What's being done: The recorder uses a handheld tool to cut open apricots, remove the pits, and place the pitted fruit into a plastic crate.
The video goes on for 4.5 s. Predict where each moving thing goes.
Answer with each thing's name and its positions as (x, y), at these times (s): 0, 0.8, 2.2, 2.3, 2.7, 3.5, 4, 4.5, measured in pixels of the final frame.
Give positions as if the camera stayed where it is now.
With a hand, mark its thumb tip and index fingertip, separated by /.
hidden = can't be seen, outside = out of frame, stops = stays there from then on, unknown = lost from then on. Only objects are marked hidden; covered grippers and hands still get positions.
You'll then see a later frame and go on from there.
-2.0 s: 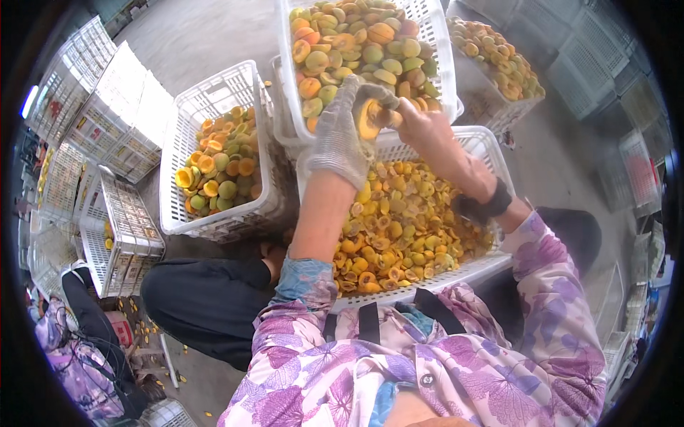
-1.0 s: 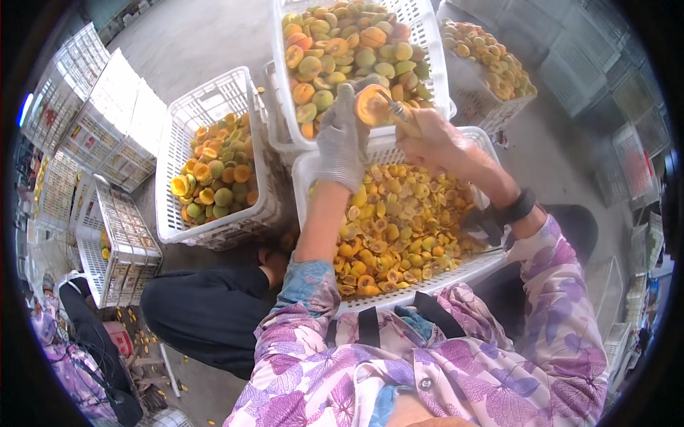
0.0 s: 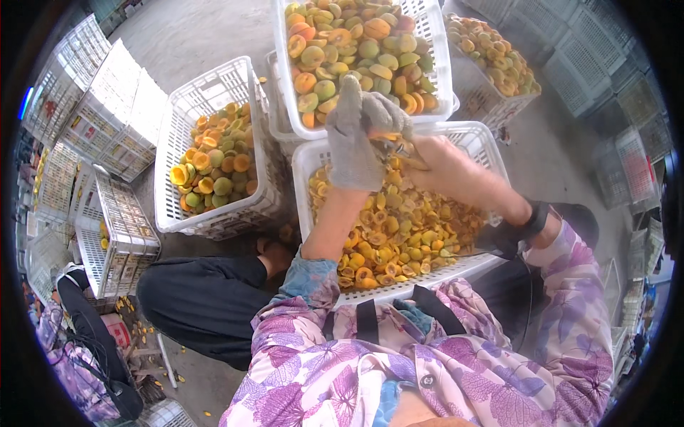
wooden-handled pitting tool: (404, 152) (390, 138) (393, 160) (397, 163) hidden hidden hidden (435, 79)
orange apricot half: (383, 135) (364, 132) (369, 133) (370, 135) (208, 115) hidden hidden hidden
yellow apricot half: hidden hidden hidden hidden hidden hidden (417, 81) (426, 59)
left hand: (347, 89)/(372, 125) (329, 90)/(358, 111) (340, 85)/(368, 112) (349, 96)/(370, 114) (203, 121)/(231, 95) (329, 109)/(343, 103) (354, 115)/(368, 113) (363, 90)/(377, 84)
right hand: (407, 181)/(410, 170) (402, 153)/(398, 138) (404, 180)/(414, 177) (410, 175)/(409, 161) (431, 202)/(433, 200) (407, 100)/(413, 89) (413, 93)/(421, 86) (422, 106)/(423, 102)

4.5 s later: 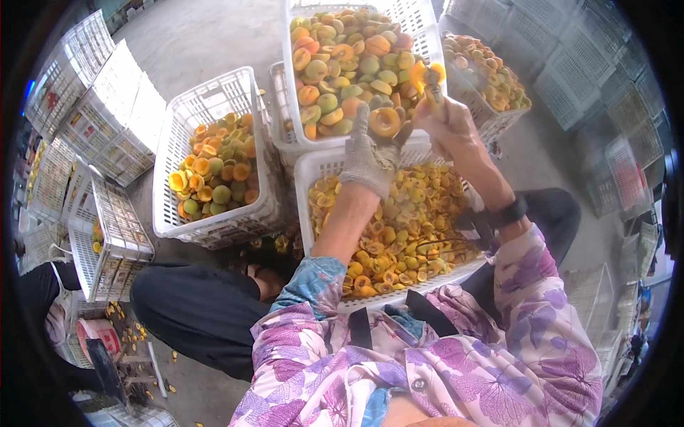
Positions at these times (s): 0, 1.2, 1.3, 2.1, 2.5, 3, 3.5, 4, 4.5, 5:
wooden-handled pitting tool: (434, 94) (424, 127) (423, 127) (394, 157) (392, 161) (400, 176) (398, 148) (395, 121) (391, 97) (385, 88)
orange apricot half: (385, 122) (399, 120) (399, 120) (376, 137) (374, 144) (384, 150) (218, 131) hidden hidden hidden
left hand: (366, 104)/(378, 98) (390, 102)/(398, 88) (385, 99)/(398, 90) (342, 105)/(379, 114) (353, 107)/(387, 132) (367, 104)/(405, 141) (204, 139)/(231, 106) (317, 115)/(330, 110) (368, 109)/(364, 99) (358, 111)/(362, 107)
right hand: (422, 119)/(422, 116) (431, 149)/(440, 138) (430, 150)/(439, 138) (401, 176)/(403, 159) (395, 187)/(399, 164) (402, 200)/(404, 192) (422, 177)/(420, 177) (387, 112)/(397, 105) (372, 121)/(376, 102) (378, 121)/(369, 111)

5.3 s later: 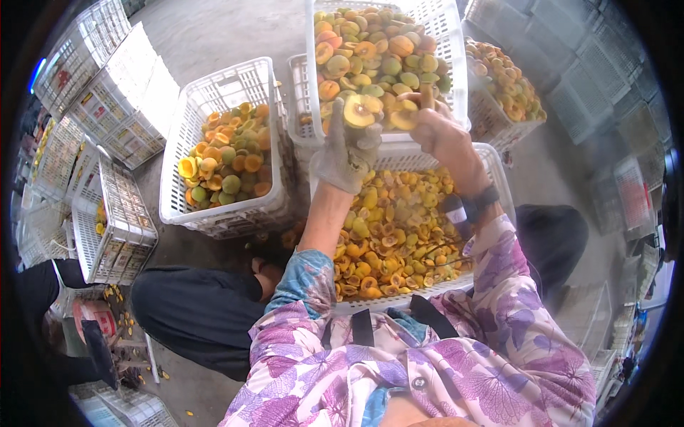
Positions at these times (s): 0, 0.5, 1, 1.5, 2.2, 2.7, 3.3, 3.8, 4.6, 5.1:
wooden-handled pitting tool: (427, 98) (401, 109) (385, 101) (380, 109) (374, 114) (382, 108) (381, 133) (408, 149) (399, 161) (404, 133)
green-yellow apricot half: (361, 111) (349, 95) (355, 103) (344, 107) (350, 104) (353, 102) (353, 114) (389, 138) (375, 138) (216, 132)
left hand: (355, 114)/(361, 107) (333, 99)/(344, 79) (352, 92)/(355, 82) (320, 90)/(342, 86) (356, 101)/(355, 92) (320, 83)/(349, 75) (333, 95)/(356, 99) (371, 101)/(400, 114) (355, 92)/(385, 127) (213, 137)/(240, 112)
right hand: (412, 122)/(403, 106) (403, 126)/(405, 110) (392, 118)/(395, 105) (373, 133)/(382, 117) (369, 128)/(376, 123) (386, 127)/(391, 101) (388, 152)/(389, 134) (423, 174)/(422, 148) (405, 188)/(404, 165) (441, 209)/(441, 208)

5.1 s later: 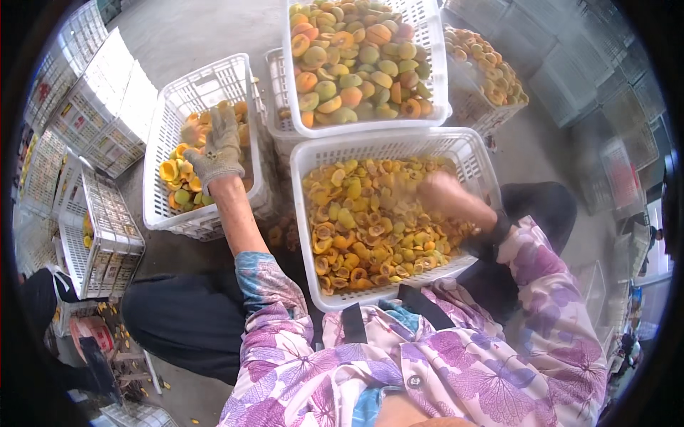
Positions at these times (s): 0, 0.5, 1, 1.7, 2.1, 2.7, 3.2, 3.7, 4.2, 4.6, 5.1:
wooden-handled pitting tool: (383, 119) (386, 92) (388, 67) (366, 115) (367, 119) (384, 144) (396, 165) (397, 140) (397, 114) (398, 95) (372, 115)
orange apricot half: hidden (410, 83) (354, 117) (342, 102) (343, 105) (354, 125) (368, 134) hidden hidden hidden hidden
green-yellow apricot half: hidden hidden hidden hidden hidden hidden hidden hidden (403, 99) (348, 104) (347, 106)
left hand: (190, 138)/(216, 110) (329, 109)/(344, 105) (328, 94)/(358, 89) (308, 78)/(342, 75) (317, 82)/(342, 84) (333, 96)/(361, 111) (340, 96)/(360, 112) (194, 142)/(219, 113) (344, 111)/(359, 108) (318, 88)/(342, 78) (313, 85)/(348, 77)
right hand: (426, 195)/(426, 194) (408, 104)/(411, 94) (377, 93)/(380, 92) (380, 137)/(379, 122) (373, 143)/(370, 122) (392, 170)/(390, 165) (401, 179)/(390, 163) (400, 125)/(405, 125) (408, 98)/(409, 101) (402, 107)/(406, 99) (389, 133)/(389, 120)

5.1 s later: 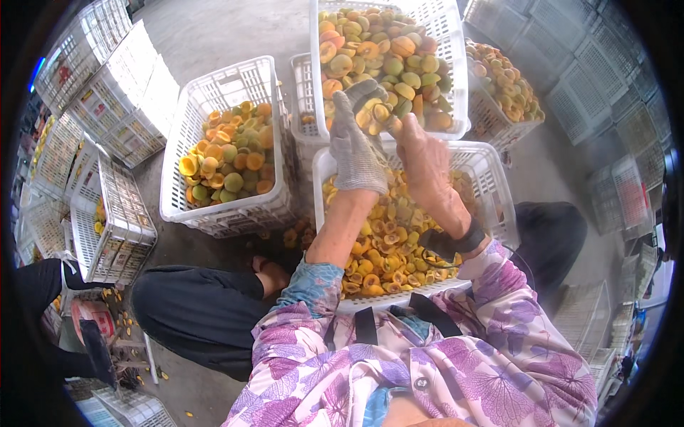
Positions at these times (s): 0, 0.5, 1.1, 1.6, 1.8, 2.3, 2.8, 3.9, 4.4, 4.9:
wooden-handled pitting tool: (393, 125) (381, 143) (403, 176) hidden hidden hidden (375, 125) (371, 145) (373, 150) (397, 175)
green-yellow apricot half: (371, 115) (365, 129) (373, 138) hidden hidden hidden hidden hidden hidden hidden
yellow apricot half: hidden hidden hidden hidden (366, 106) (359, 106) (344, 114) (360, 125) (358, 133) (384, 153)
left hand: (339, 93)/(372, 87) (337, 104)/(365, 109) (346, 94)/(374, 113) (287, 110)/(308, 99) (295, 114)/(311, 108) (344, 121)/(348, 110) (311, 94)/(341, 84) (364, 92)/(377, 122) (319, 108)/(348, 113) (389, 109)/(394, 139)
right hand: (409, 144)/(409, 131) (397, 162)/(396, 151) (413, 211)/(407, 203) (380, 120)/(383, 120) (358, 122)/(364, 119) (385, 97)/(376, 97) (390, 139)/(390, 130) (381, 158)/(381, 149) (387, 176)/(388, 157) (407, 198)/(408, 190)

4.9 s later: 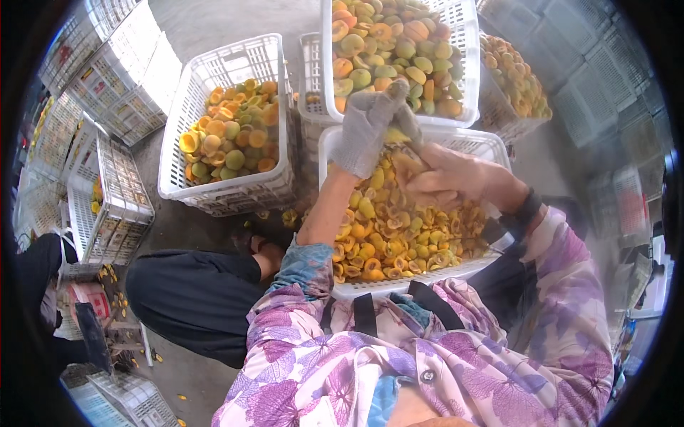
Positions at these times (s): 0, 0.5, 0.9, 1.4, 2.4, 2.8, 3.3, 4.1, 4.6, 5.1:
wooden-handled pitting tool: (406, 158) (414, 121) (419, 96) (424, 70) (384, 100) (399, 111) (396, 138) (390, 103) (386, 83) (377, 97)
yellow apricot half: (394, 135) (291, 110) hidden hidden hidden hidden hidden hidden hidden hidden
orange apricot half: hidden hidden (375, 90) (393, 84) (364, 84) (383, 84) (374, 117) hidden hidden hidden
left hand: (403, 90)/(405, 121) (271, 96)/(292, 89) (256, 106)/(280, 87) (337, 89)/(358, 83) (342, 72)/(369, 69) (361, 73)/(382, 64) (348, 77)/(375, 92) (282, 96)/(304, 82) (338, 84)/(361, 75) (328, 72)/(358, 66)
right hand: (415, 183)/(416, 175) (447, 188)/(450, 186) (384, 91)/(377, 84) (413, 88)/(409, 87) (394, 120)/(393, 104) (400, 139)/(408, 139) (408, 168)/(413, 168) (381, 87)/(377, 70) (378, 105)/(378, 75) (391, 113)/(393, 102)

